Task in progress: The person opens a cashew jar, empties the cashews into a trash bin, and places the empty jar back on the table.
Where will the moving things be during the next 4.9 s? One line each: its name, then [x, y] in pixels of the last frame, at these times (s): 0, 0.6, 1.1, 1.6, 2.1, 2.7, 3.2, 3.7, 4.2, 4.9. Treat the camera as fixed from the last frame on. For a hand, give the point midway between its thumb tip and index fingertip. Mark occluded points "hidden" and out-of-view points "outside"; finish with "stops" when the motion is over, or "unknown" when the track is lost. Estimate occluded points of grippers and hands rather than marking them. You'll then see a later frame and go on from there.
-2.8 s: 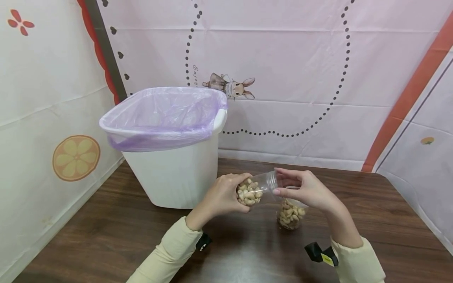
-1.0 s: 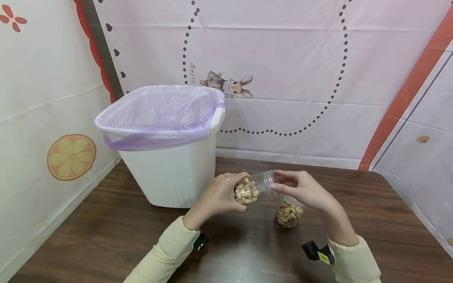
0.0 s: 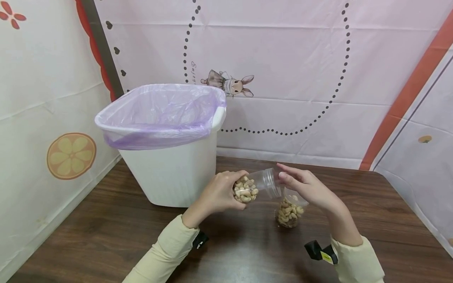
right hand: [277, 171] [271, 179] [270, 183] [276, 173] [272, 178] [271, 182] [271, 183] [274, 177] [273, 181] [272, 186]

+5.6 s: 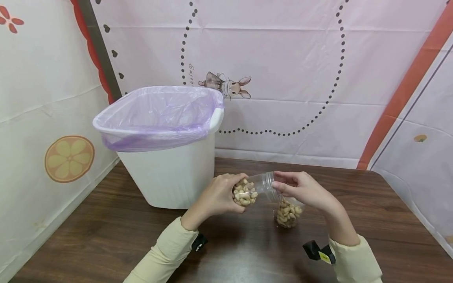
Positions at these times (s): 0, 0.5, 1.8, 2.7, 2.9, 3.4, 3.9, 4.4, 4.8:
clear plastic cashew jar: [251, 189] [251, 189] [251, 188] [249, 187] [249, 187] [248, 183] [249, 180] stops
clear plastic screw lid: [269, 184] [270, 184] [269, 184] [272, 183] [273, 182] [275, 185] [279, 192] [278, 212] [274, 226]
left hand: [245, 195] [246, 195] [244, 194] [245, 193] [244, 192] [243, 190] stops
right hand: [272, 179] [272, 181] [273, 178] [274, 180] [275, 181] [276, 185] [280, 192] [278, 211] [273, 226]

